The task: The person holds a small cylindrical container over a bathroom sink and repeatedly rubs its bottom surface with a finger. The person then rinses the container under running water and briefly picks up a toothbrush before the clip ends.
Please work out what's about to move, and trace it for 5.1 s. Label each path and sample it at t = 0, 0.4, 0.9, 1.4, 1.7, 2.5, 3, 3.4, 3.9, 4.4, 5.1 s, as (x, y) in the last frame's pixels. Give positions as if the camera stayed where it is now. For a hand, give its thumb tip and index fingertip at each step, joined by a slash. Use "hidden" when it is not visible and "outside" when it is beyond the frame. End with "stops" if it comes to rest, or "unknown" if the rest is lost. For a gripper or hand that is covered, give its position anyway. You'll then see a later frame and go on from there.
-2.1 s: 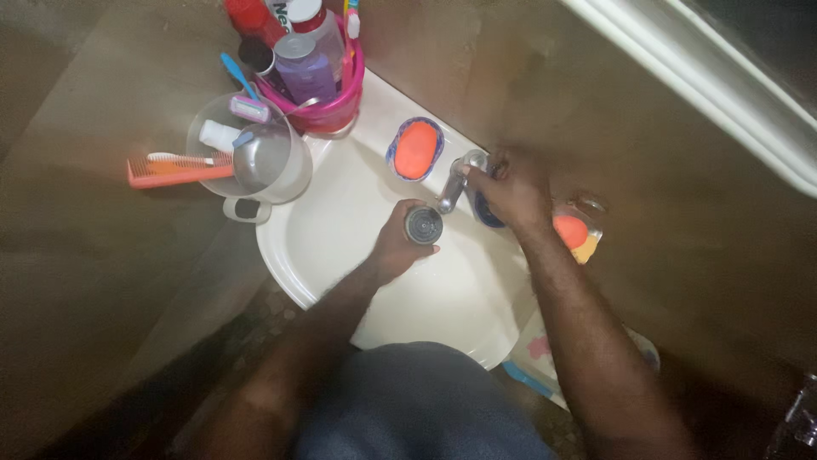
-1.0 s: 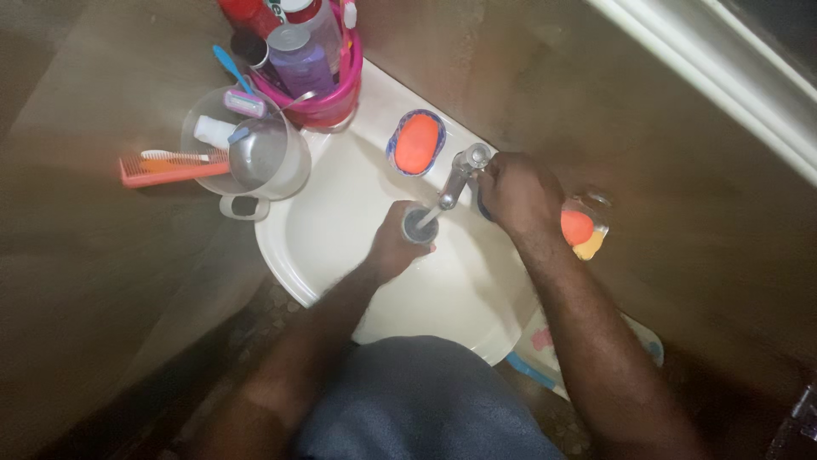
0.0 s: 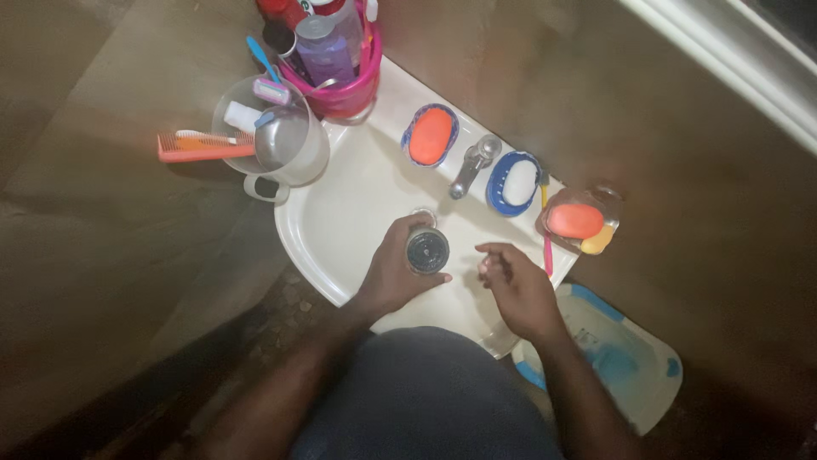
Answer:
round metal shower head with black face: (428, 250) (434, 266) (437, 277) (432, 276) (439, 285) (446, 305) stops
thin metal needle: hidden hidden hidden hidden hidden (481, 315) (472, 310) (469, 310) (470, 310) (465, 311) (455, 311)
left hand: (449, 280)/(427, 220) (454, 294)/(439, 235) (460, 298)/(442, 249) (452, 278)/(436, 251) (436, 268)/(437, 251) (483, 343)/(444, 260) (477, 340)/(444, 261) (479, 343)/(450, 263) (478, 341)/(449, 262) (475, 339)/(449, 263) (472, 331)/(447, 264)
right hand: (488, 262)/(481, 251) (489, 288)/(493, 275) (479, 286)/(477, 287) (481, 285)/(476, 286) (491, 284)/(490, 280) (493, 321)/(497, 311) (483, 314)/(486, 307) (476, 313)/(480, 306) (481, 312)/(480, 308) (477, 313)/(478, 305) (465, 322)/(465, 307)

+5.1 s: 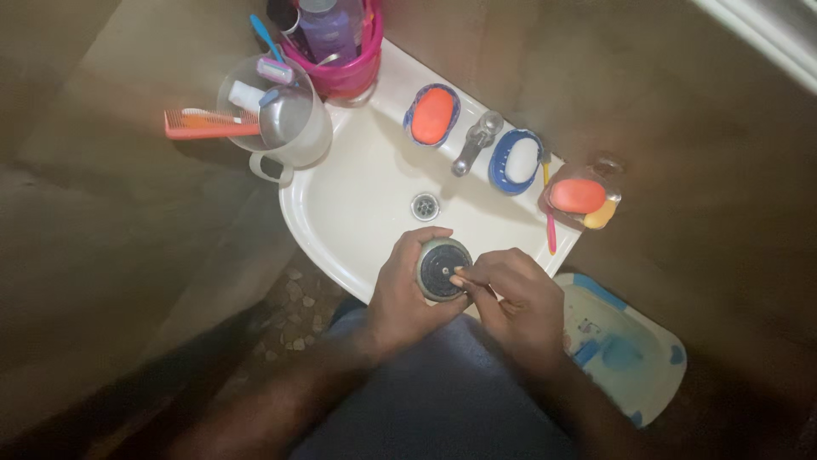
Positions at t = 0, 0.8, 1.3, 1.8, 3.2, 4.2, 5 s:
thin metal needle: (453, 272) (470, 268) (469, 263) (464, 265) (447, 269) (465, 265) (454, 266)
right hand: (463, 284)/(463, 267) (480, 268)/(482, 265) (477, 263)/(481, 260) (473, 268)/(476, 260) (461, 281)/(460, 271) (478, 263)/(480, 257) (468, 271)/(466, 264)

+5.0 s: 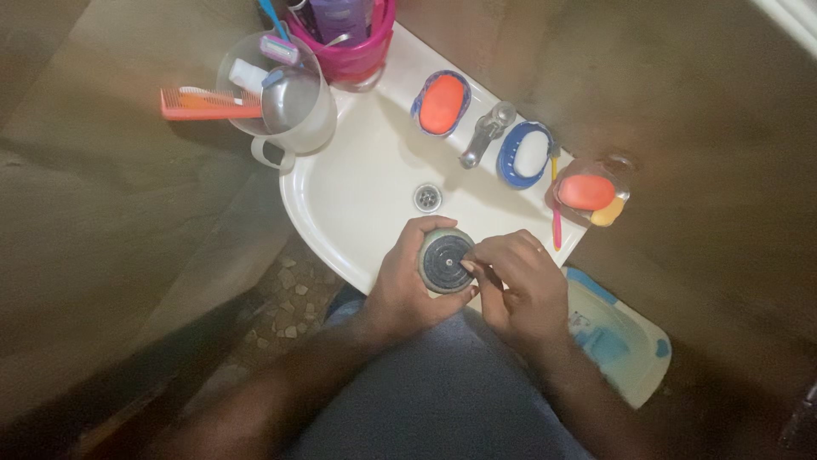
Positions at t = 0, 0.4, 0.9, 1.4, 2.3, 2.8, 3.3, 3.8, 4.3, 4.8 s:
thin metal needle: (460, 261) (463, 261) (503, 242) (468, 251) (457, 257) (478, 250) (472, 253) (460, 255) (505, 250) (474, 253)
right hand: (474, 266)/(473, 259) (475, 261)/(475, 256) (517, 243)/(524, 242) (481, 252)/(481, 247) (471, 265)/(470, 255) (487, 252)/(492, 250) (485, 254)/(485, 249) (472, 265)/(469, 255) (520, 252)/(528, 247) (485, 256)/(486, 249)

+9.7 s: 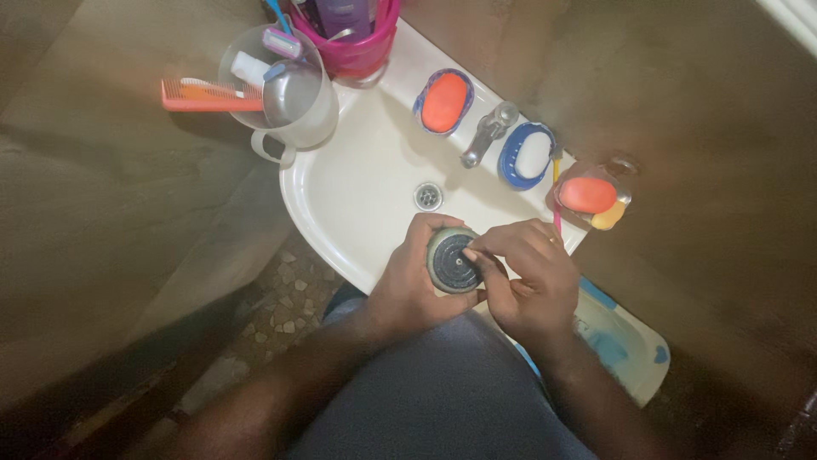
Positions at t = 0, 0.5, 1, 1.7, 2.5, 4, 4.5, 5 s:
round metal shower head with black face: (456, 259) (460, 265) (458, 263) (455, 270) (453, 270) (456, 278) (466, 278) (461, 263)
thin metal needle: (463, 250) (469, 252) (473, 257) (477, 267) (473, 266) (465, 275) (485, 277) (499, 266)
left hand: (487, 295)/(458, 222) (484, 300)/(453, 221) (481, 326)/(464, 225) (479, 319)/(464, 232) (476, 312)/(462, 229) (478, 319)/(467, 237) (487, 322)/(474, 230) (471, 311)/(475, 221)
right hand: (478, 253)/(478, 247) (479, 252)/(485, 237) (486, 258)/(484, 252) (482, 266)/(487, 257) (482, 256)/(485, 254) (487, 280)/(478, 269) (501, 265)/(500, 268) (513, 259)/(516, 261)

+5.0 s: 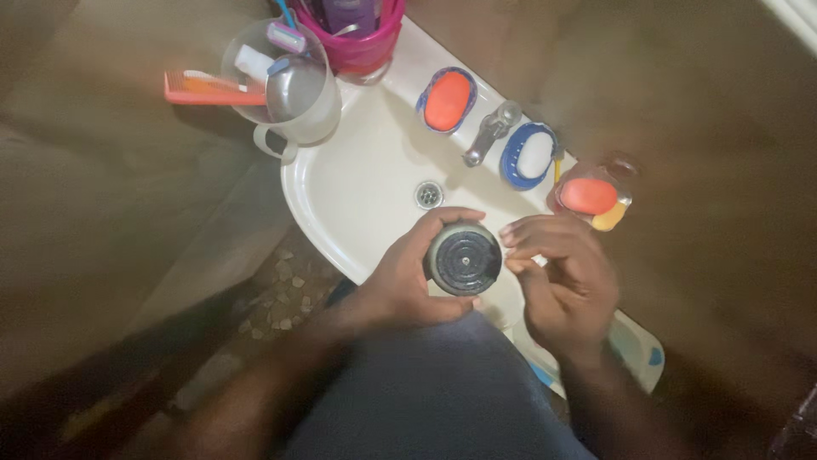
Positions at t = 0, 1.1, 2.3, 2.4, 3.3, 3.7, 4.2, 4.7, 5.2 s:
thin metal needle: (502, 261) (484, 259) (482, 256) (482, 256) (465, 264) (467, 263) (507, 267) (483, 253) (476, 252)
left hand: (473, 306)/(477, 216) (486, 309)/(469, 222) stops
right hand: (516, 253)/(519, 256) (495, 253)/(494, 253) (496, 250)/(495, 251) (496, 250)/(495, 251) (481, 262)/(482, 259) (475, 263)/(480, 256) (522, 257)/(526, 260) (494, 252)/(494, 246) (486, 249)/(486, 246)

